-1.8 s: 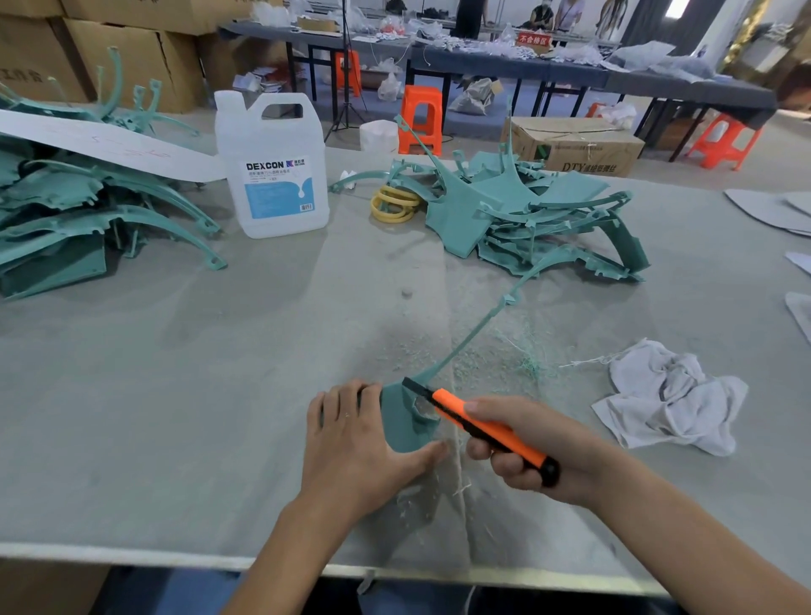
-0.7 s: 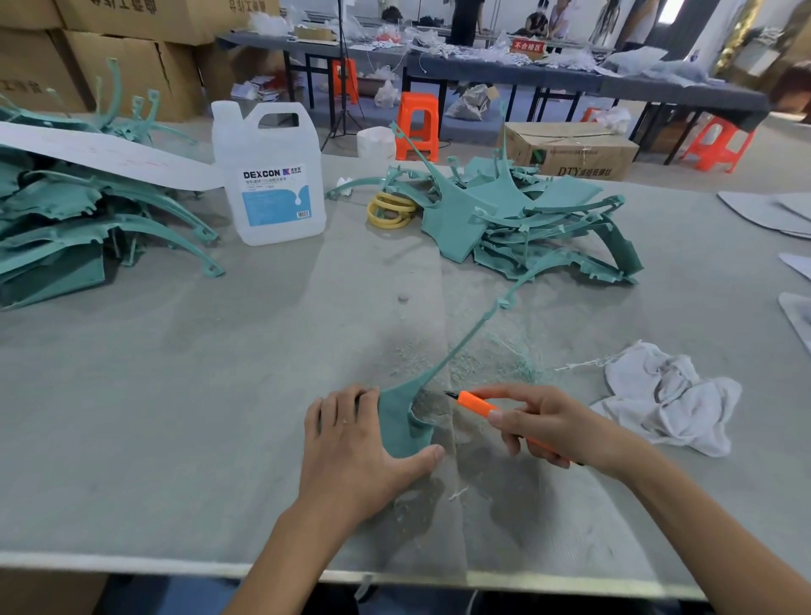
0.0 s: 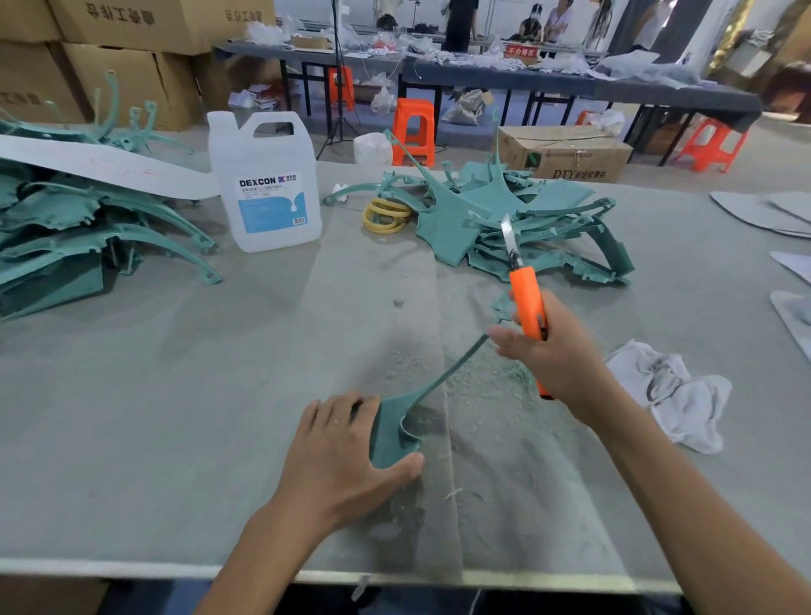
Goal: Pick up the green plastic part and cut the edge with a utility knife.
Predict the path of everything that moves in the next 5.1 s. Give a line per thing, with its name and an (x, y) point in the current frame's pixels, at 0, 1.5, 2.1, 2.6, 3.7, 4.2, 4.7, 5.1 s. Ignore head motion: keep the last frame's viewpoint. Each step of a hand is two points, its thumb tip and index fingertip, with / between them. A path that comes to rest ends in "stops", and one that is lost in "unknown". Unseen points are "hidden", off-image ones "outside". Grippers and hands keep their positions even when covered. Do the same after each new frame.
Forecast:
green plastic part with curved arm: (394, 421) (242, 370) (243, 369) (238, 363) (349, 408) (369, 377) (372, 380) (375, 381)
orange utility knife: (528, 308) (465, 420) (459, 421) (463, 452) (566, 390) (463, 393) (450, 428) (454, 348)
left hand: (420, 451)/(382, 394) (334, 398)/(347, 404) (337, 398)/(350, 404) (335, 398)/(346, 405) (326, 423)/(337, 395) (358, 408)/(356, 361) (361, 415)/(345, 358) (362, 414)/(344, 357)
right hand: (491, 330)/(510, 319) (452, 417)/(446, 384) (446, 416)/(440, 392) (447, 422)/(450, 426) (521, 399)/(528, 374) (468, 408)/(452, 391) (450, 439)/(452, 429) (447, 352)/(444, 346)

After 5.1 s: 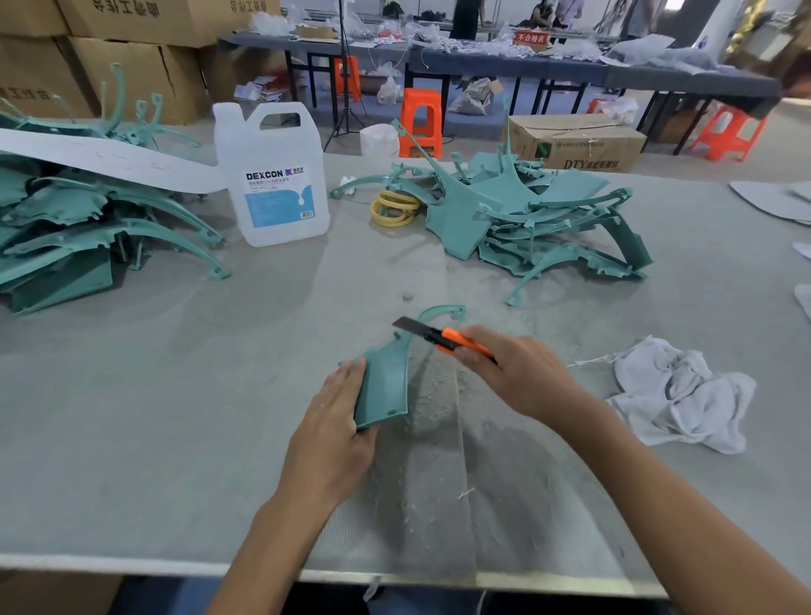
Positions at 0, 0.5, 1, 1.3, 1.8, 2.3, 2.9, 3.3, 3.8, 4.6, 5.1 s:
green plastic part with curved arm: (385, 378) (383, 376) (374, 372) (376, 371) (375, 373) (378, 373) (375, 370) (374, 370) (369, 363) (368, 364) (365, 401)
orange utility knife: (466, 345) (507, 316) (444, 402) (460, 327) (479, 323) (493, 316) (504, 314) (491, 316) (504, 332) (498, 322) (537, 335)
left hand: (372, 411)/(354, 353) (370, 411)/(355, 354) (368, 403)/(357, 353) (367, 399)/(355, 350) (366, 401)/(354, 352) (368, 402)/(352, 353) (365, 400)/(350, 351) (364, 401)/(350, 352) (364, 387)/(348, 347) (365, 388)/(349, 348) (365, 427)/(361, 376)
right hand: (459, 349)/(455, 343) (502, 313)/(514, 323) (440, 410)/(435, 406) (457, 331)/(460, 327) (469, 322)/(472, 331) (487, 315)/(498, 332) (501, 311)/(513, 331) (485, 314)/(498, 335) (500, 328)/(512, 349) (491, 316)/(505, 335) (494, 325)/(512, 347)

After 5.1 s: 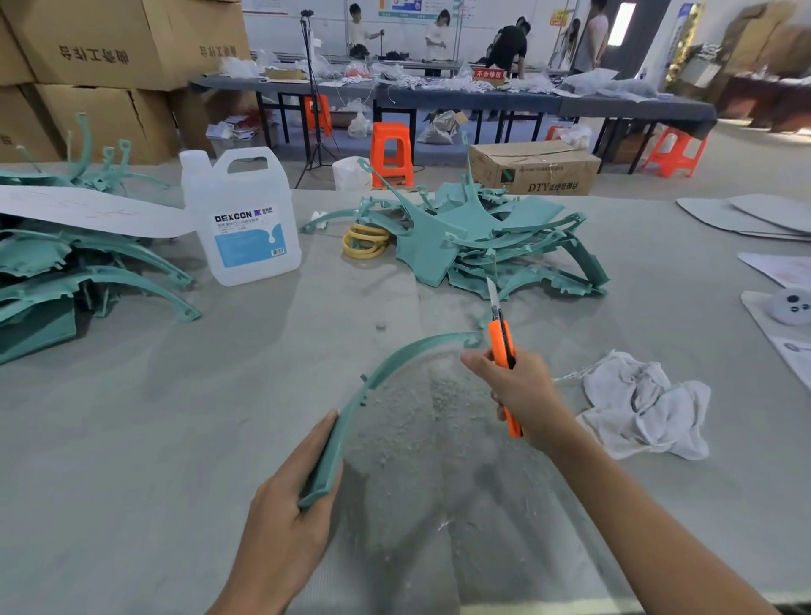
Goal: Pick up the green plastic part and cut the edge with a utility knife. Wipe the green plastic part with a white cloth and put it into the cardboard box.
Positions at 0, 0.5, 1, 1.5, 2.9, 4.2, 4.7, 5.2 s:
green plastic part with curved arm: (338, 437) (326, 462) (313, 474) (264, 416) (357, 380) (331, 419) (344, 397) (329, 406)
orange utility knife: (504, 358) (499, 366) (476, 362) (493, 390) (440, 458) (369, 391) (488, 402) (514, 430)
left hand: (340, 464)/(334, 412) (317, 509)/(321, 437) (288, 530)/(302, 440) (284, 453)/(279, 438) (350, 375)/(329, 383) (339, 358)/(323, 377) (335, 365)/(317, 383) (313, 369)/(312, 394)
right hand: (463, 351)/(482, 371) (463, 354)/(461, 354) (454, 380)/(452, 385) (461, 392)/(490, 413) (424, 435)/(418, 418) (364, 363)/(346, 365) (484, 402)/(489, 407) (638, 423)/(666, 433)

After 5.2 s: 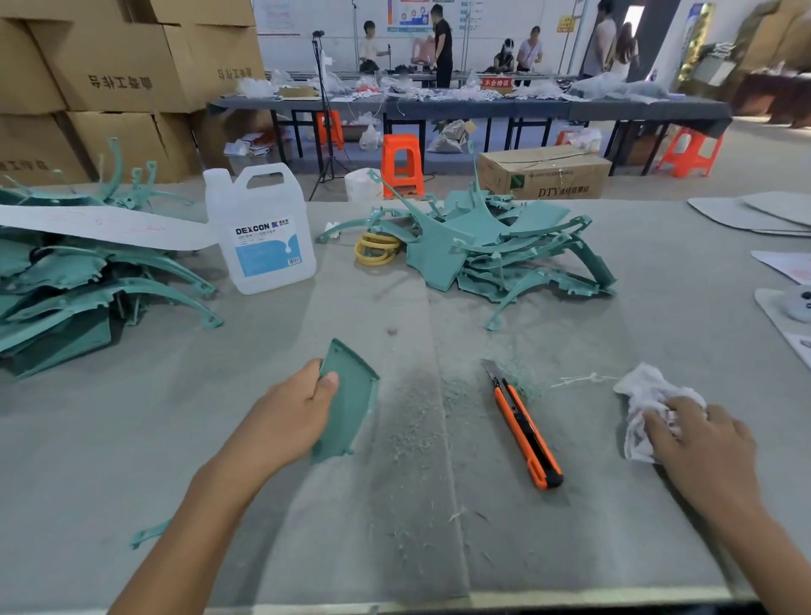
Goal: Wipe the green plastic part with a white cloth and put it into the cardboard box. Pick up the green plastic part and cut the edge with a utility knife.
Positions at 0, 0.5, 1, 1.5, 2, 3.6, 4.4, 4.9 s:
green plastic part with curved arm: (345, 403) (381, 271) (368, 292) (371, 356) (382, 335) hidden hidden hidden
white cloth: (656, 408) (409, 306) (399, 338) (472, 451) (414, 413) hidden hidden hidden
left hand: (330, 369)/(329, 392) (379, 288)/(418, 274) (365, 307)/(396, 281) (350, 364)/(374, 316) (382, 357)/(427, 351) unknown
right hand: (646, 420)/(676, 430) (399, 314)/(403, 265) (401, 318)/(395, 288) (416, 388)/(419, 346) (383, 379)/(378, 371) unknown

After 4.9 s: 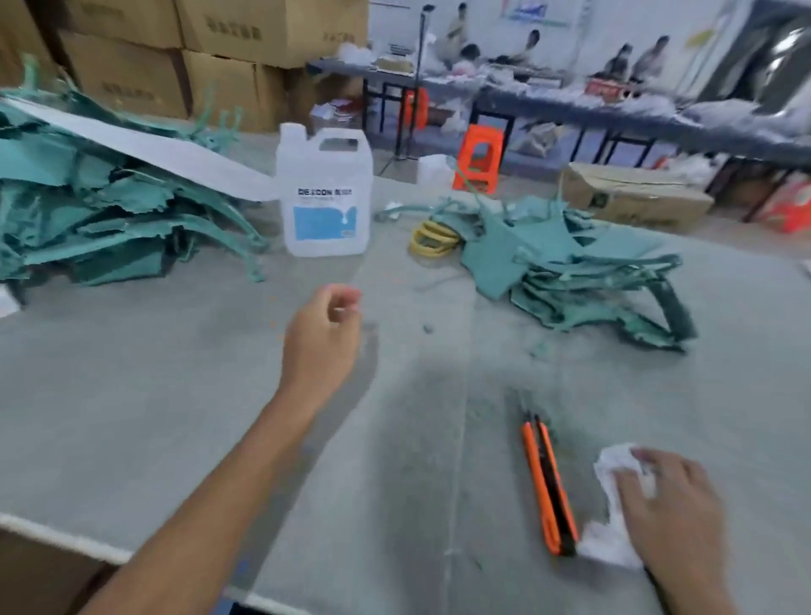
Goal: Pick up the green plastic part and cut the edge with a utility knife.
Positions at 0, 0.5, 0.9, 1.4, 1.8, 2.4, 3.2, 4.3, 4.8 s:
orange utility knife: (546, 479) (546, 479) (546, 479) (546, 479) (546, 479) (530, 464) (485, 420) (444, 420) (436, 495)
white cloth: hidden (611, 508) (611, 504) (613, 497) (709, 512) stops
green plastic part with curved arm: hidden (612, 271) (515, 282) (383, 406) (397, 381) (396, 408) (370, 396) stops

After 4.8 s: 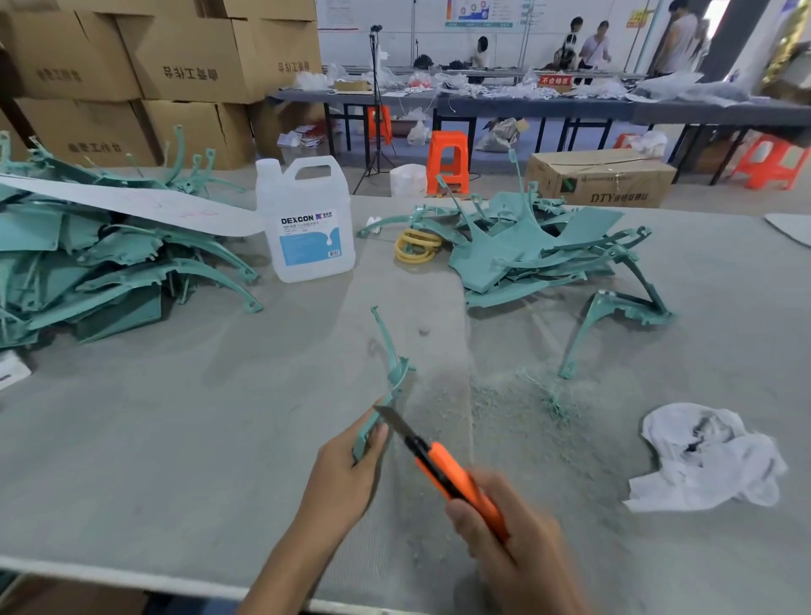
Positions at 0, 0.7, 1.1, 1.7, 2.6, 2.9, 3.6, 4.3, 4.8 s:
orange utility knife: (454, 478) (443, 473) (460, 423) (475, 392) (496, 379) (504, 361) (479, 365) (472, 338) (507, 333)
green plastic part with curved arm: (384, 403) (379, 395) (397, 381) (423, 350) (424, 370) (438, 366) (432, 349) (438, 331) (435, 333)
left hand: (382, 427)/(389, 425) (379, 419)/(392, 425) (391, 400)/(395, 405) (413, 375)/(419, 346) (386, 393)/(402, 361) (425, 370)/(435, 351) (420, 351)/(405, 355) (431, 325)/(422, 331) (428, 324)/(416, 328)
right hand: (453, 518)/(453, 472) (438, 510)/(439, 481) (456, 460)/(455, 442) (474, 424)/(470, 411) (496, 394)/(507, 405) (491, 365)/(498, 367) (476, 386)/(486, 351) (470, 357)/(477, 326) (504, 344)/(513, 313)

